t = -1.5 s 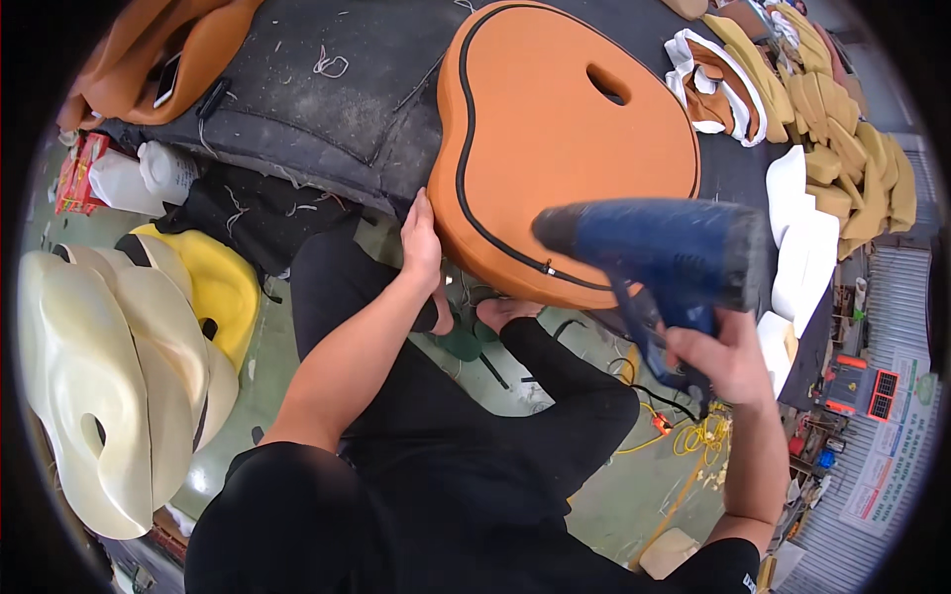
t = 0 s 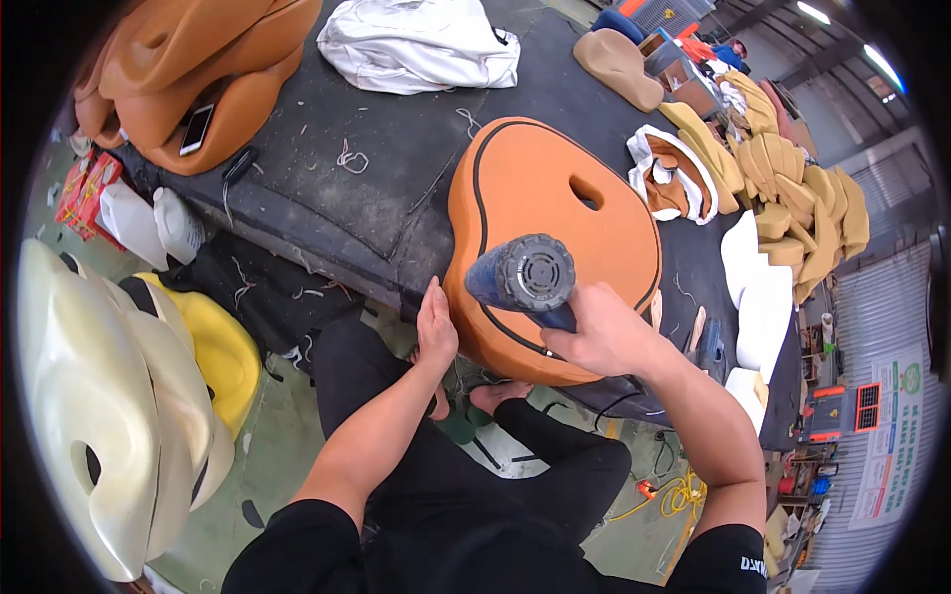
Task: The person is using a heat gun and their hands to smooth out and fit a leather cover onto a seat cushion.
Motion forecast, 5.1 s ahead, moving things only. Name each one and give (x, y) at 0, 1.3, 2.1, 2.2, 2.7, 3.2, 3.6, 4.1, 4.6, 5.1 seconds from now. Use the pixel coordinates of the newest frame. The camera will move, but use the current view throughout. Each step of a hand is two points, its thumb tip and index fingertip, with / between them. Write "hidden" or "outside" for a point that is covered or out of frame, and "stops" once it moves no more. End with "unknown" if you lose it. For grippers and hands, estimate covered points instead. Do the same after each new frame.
blue heat gun with loop handle: (528, 282) (677, 293) (664, 260) (663, 259) (685, 261) (613, 251) (690, 246) (776, 356) (758, 439) (676, 418)
left hand: (438, 291)/(435, 279) (446, 314)/(451, 307) (500, 317)/(494, 253) (511, 308)/(511, 244) (533, 273)/(525, 217) (513, 305)/(499, 246) (470, 296)/(445, 246) (450, 284)/(425, 243) (385, 307)/(369, 280) (377, 312)/(361, 296)
right hand: (554, 338)/(553, 312) (664, 304)/(652, 305) (643, 272)/(631, 277) (642, 273)/(630, 278) (662, 277)/(656, 279) (616, 291)/(627, 271) (663, 278)/(672, 272) (746, 378)/(756, 368) (720, 445)/(747, 446) (653, 412)/(666, 423)

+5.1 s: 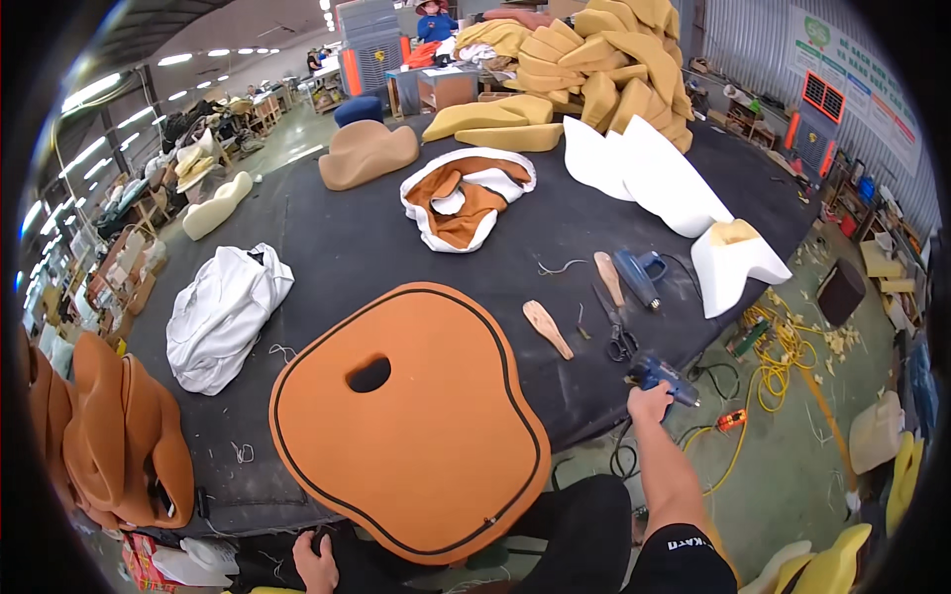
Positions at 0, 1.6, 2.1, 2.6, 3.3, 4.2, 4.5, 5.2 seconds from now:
blue heat gun with loop handle: (660, 379) (652, 348) stops
left hand: (324, 542)/(310, 538) (342, 558)/(333, 540) (350, 561)/(345, 547) (349, 561)/(344, 547) (354, 556)/(348, 542) (356, 556)/(350, 544) (360, 550)/(353, 541) (351, 560)/(347, 548)
right hand: (638, 391)/(663, 382) (592, 494)/(613, 467) (601, 496)/(619, 473) (607, 494)/(623, 471) (613, 493)/(629, 470) (608, 482)/(624, 468) (609, 483)/(624, 466) (598, 498)/(619, 477)

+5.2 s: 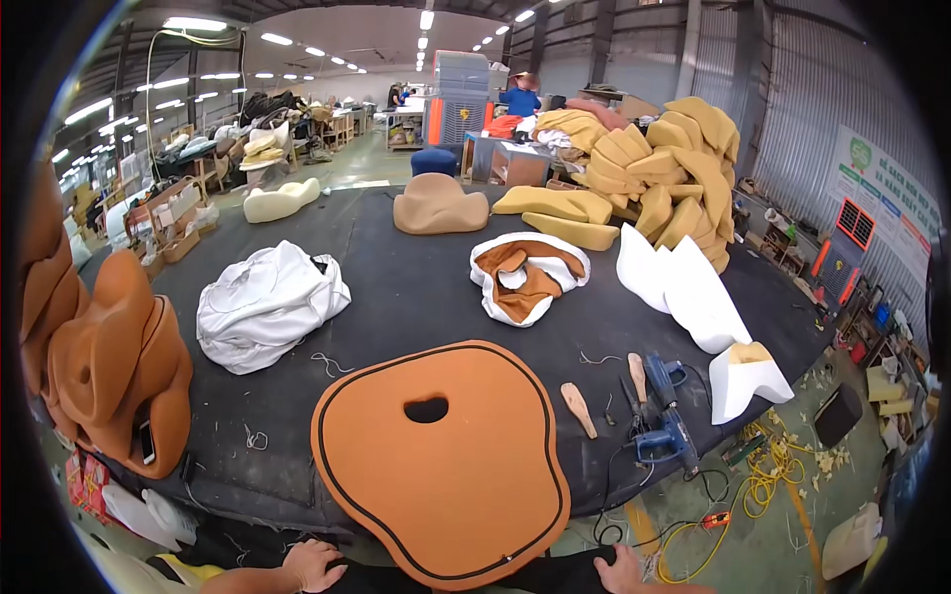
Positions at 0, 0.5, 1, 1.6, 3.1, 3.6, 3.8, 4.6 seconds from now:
left hand: (345, 571)/(342, 560) (344, 571)/(341, 559) (343, 572)/(339, 559) (343, 570)/(339, 558) outside outside outside (354, 581)/(340, 552)

